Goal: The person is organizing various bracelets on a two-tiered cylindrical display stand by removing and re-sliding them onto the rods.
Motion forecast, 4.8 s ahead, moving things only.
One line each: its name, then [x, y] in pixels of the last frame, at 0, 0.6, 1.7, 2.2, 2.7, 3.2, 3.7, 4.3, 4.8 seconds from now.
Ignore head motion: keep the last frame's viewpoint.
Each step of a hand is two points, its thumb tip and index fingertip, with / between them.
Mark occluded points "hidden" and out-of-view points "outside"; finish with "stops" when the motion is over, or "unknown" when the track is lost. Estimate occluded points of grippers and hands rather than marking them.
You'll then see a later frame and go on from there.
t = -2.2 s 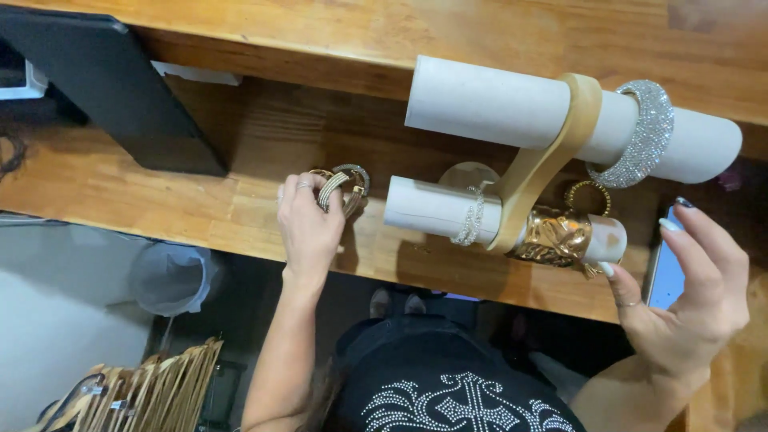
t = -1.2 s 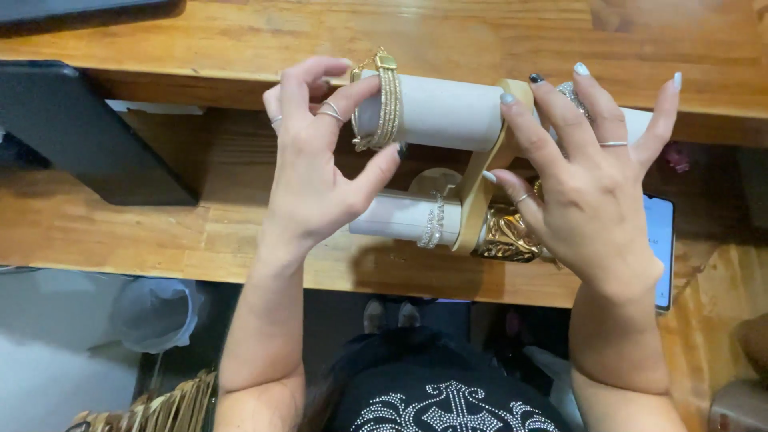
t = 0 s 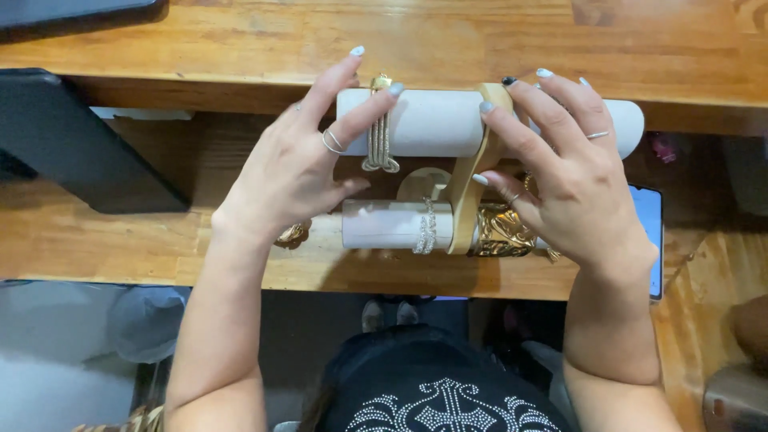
gold rope knot bracelet: [380, 127] [444, 119] stops
chunky gold chain-link bangle: [293, 233] [293, 233] [287, 220] [272, 196] [349, 196] [353, 200] [319, 211] [378, 212] [390, 134]
left hand: [358, 177]/[388, 97] [421, 170]/[428, 62] [309, 235]/[287, 221] [261, 227]/[260, 215] [329, 274]/[321, 202] [317, 220]/[300, 159] [317, 251]/[264, 201] [359, 159]/[382, 148] [355, 64]/[409, 51]
right hand: [480, 170]/[490, 115] [489, 168]/[491, 113] [561, 225]/[577, 203] [551, 255]/[568, 233] [392, 184]/[354, 153] [390, 191]/[384, 146] [365, 307]/[372, 241] [381, 260]/[374, 227] [382, 191]/[402, 165]

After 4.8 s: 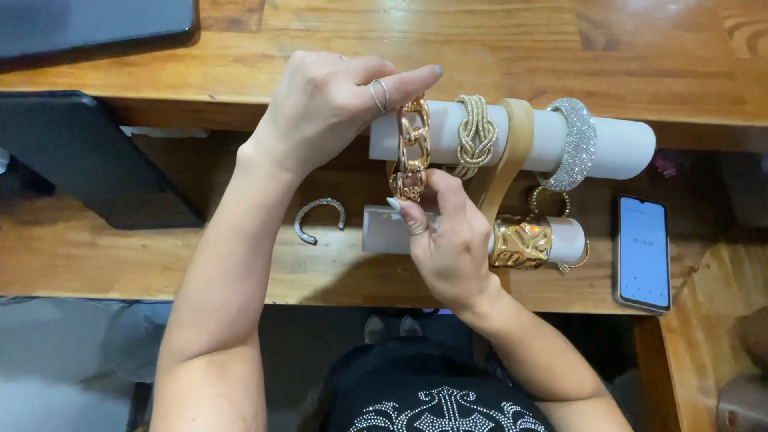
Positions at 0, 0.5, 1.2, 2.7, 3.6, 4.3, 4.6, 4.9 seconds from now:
narrow multi-row rhinestone bracelet: hidden hidden hidden [590, 218] [577, 230] stops
left hand: [377, 84]/[432, 72] [360, 163]/[407, 97] [427, 184]/[438, 87] [375, 260]/[353, 209] [378, 256]/[363, 208] stops
right hand: [403, 203]/[422, 178] [411, 204]/[421, 188] [511, 302]/[512, 271] [590, 237]/[589, 228] [566, 254]/[565, 203] [571, 242]/[572, 201] [564, 243]/[564, 223] [601, 237]/[575, 204]

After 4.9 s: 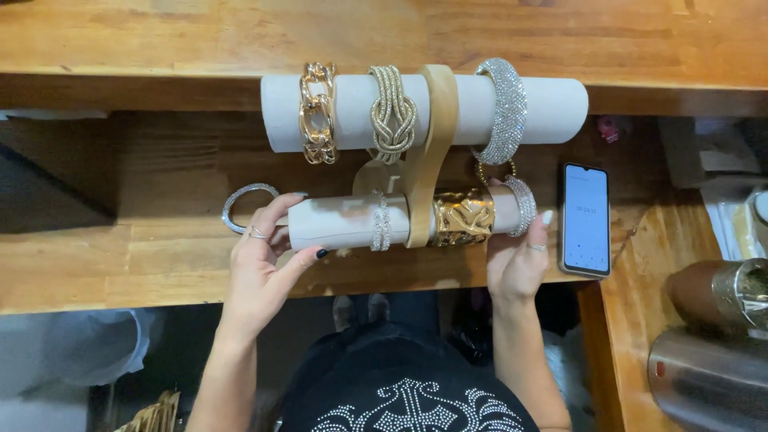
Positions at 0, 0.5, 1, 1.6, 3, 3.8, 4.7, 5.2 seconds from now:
silver rhinestone open cuff: [248, 208] [248, 208] [248, 208] [248, 208] [248, 208] [248, 208] [248, 208] [260, 197]
narrow multi-row rhinestone bracelet: [521, 206] [515, 204] [516, 207] [509, 204] [499, 214] stops
thin gold bow bracelet: hidden hidden hidden hidden [624, 217] [575, 124] [560, 140] [549, 121]
left hand: [320, 248]/[297, 197] [321, 248]/[300, 197] [320, 244]/[296, 193] [322, 247]/[298, 197] [302, 262]/[271, 206] [307, 248]/[294, 201] [276, 236]/[241, 177] [297, 210]/[269, 187]
right hand: [544, 211]/[520, 178] [538, 207]/[521, 173] [509, 222]/[520, 202] [514, 216]/[509, 171] [627, 236]/[633, 235] [586, 125]/[589, 125] [517, 155]/[544, 78] [507, 270]/[559, 215]

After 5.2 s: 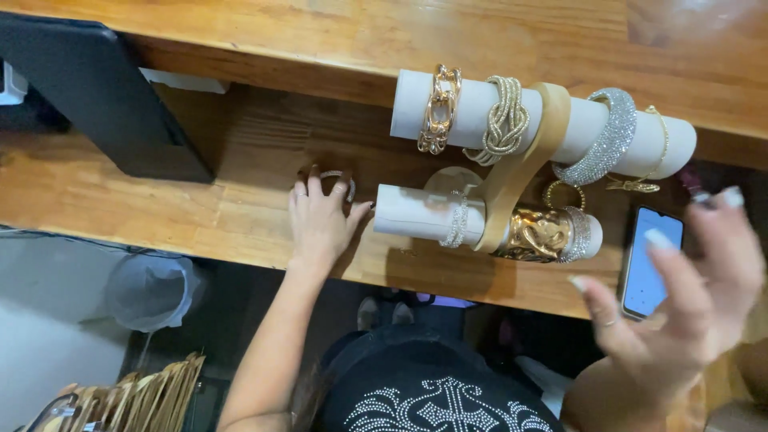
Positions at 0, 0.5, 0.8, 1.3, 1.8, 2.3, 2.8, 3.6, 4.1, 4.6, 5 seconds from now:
silver rhinestone open cuff: [337, 185] [318, 178] [356, 196] [374, 211] [375, 209] [395, 213] [386, 219] [389, 213] [397, 209] stops
gold beaded bracelet: [564, 198] [564, 198] [564, 198] [564, 198] [564, 198] [564, 198] [564, 198] [564, 198] [564, 198] [600, 204] [725, 141]
left hand: [367, 203]/[346, 178] [326, 182]/[304, 155] [358, 228]/[352, 165] [379, 246]/[376, 192] [383, 261]/[368, 178] [399, 231]/[400, 186] [398, 226]/[395, 187] [415, 241]/[404, 186] [382, 248]/[372, 165] [330, 220]/[344, 160] [327, 163]/[357, 104]
right hand: [587, 287]/[655, 242] [494, 267]/[511, 225] [475, 267]/[488, 222] [475, 264]/[478, 223] [475, 262]/[478, 223] [481, 255]/[478, 225] [486, 250]/[474, 224] [487, 257]/[497, 230] [576, 222]/[590, 208] [603, 215]/[605, 215] [729, 163]/[731, 161]

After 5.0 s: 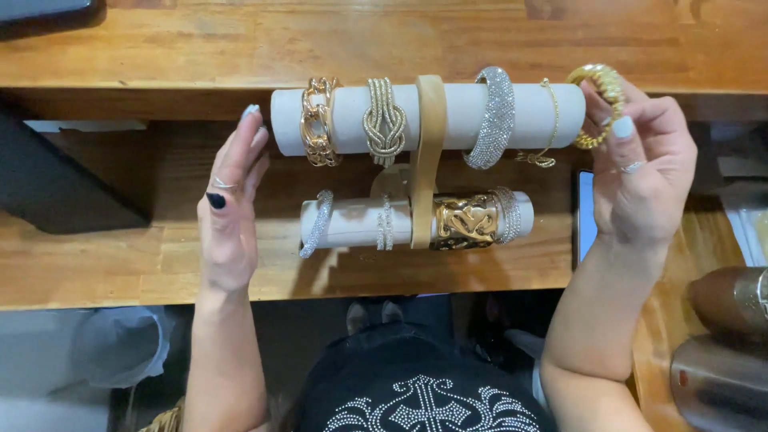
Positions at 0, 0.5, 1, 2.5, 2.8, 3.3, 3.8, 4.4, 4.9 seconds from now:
silver rhinestone open cuff: [317, 224] [317, 224] [317, 224] [327, 219] [298, 203] [290, 247] [271, 230] stops
narrow multi-row rhinestone bracelet: [508, 216] [508, 216] [508, 216] [508, 216] [508, 216] [508, 216] [508, 216] [503, 227] [527, 229]
gold beaded bracelet: [596, 106] [559, 112] [539, 126] stops
left hand: [215, 196]/[252, 125] [214, 187]/[267, 121] [219, 185]/[271, 123] [311, 245]/[340, 221] [293, 233]/[297, 201] [283, 234]/[281, 224] [255, 222]/[256, 213] [389, 278]/[367, 251] [385, 245]/[389, 213]
right hand: [617, 122]/[622, 119] [554, 142]/[574, 82] [535, 158]/[578, 83] [448, 255]/[452, 212] [449, 255]/[454, 212] [449, 263]/[461, 212] [476, 266]/[505, 197] [491, 253]/[499, 201] [504, 253]/[522, 201]

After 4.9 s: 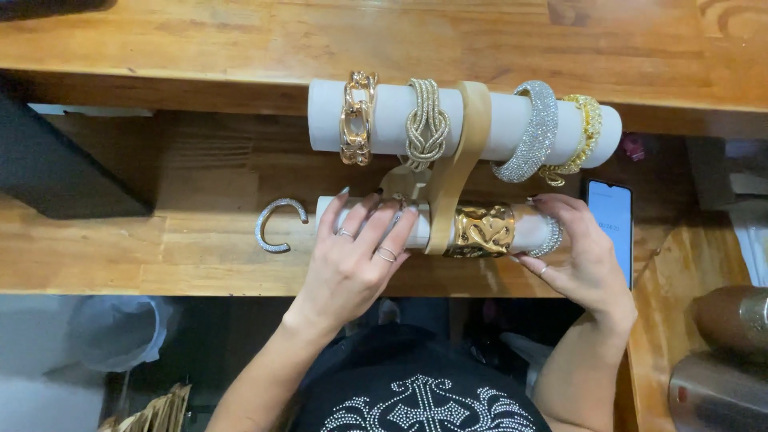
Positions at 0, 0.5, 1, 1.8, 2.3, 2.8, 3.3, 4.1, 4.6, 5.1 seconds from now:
chunky gold chain-link bangle: [358, 118] [358, 118] [358, 118] [358, 118] [358, 118] [358, 118] [340, 113] [315, 125] [207, 129] [287, 187]
narrow multi-row rhinestone bracelet: [547, 235] [515, 250] hidden hidden hidden hidden hidden hidden hidden hidden
gold beaded bracelet: [583, 134] [583, 134] [583, 134] [583, 123] [628, 128] [563, 199] [533, 202] hidden hidden hidden
left hand: [401, 244]/[411, 211] [408, 245]/[410, 207] [415, 267]/[407, 219] [349, 167]/[356, 70] [338, 156]/[354, 60] [342, 163]/[355, 63] [356, 171]/[363, 69] [346, 164]/[333, 78] [252, 167]/[187, 89] [308, 202]/[275, 159]
right hand: [518, 257]/[540, 206] [505, 231]/[542, 205] [520, 237]/[579, 195] [562, 171]/[583, 79] [595, 165]/[625, 92] [552, 214]/[562, 184] [564, 209]/[581, 170] [431, 154]/[454, 82] [440, 153]/[464, 83] [439, 147]/[462, 76]

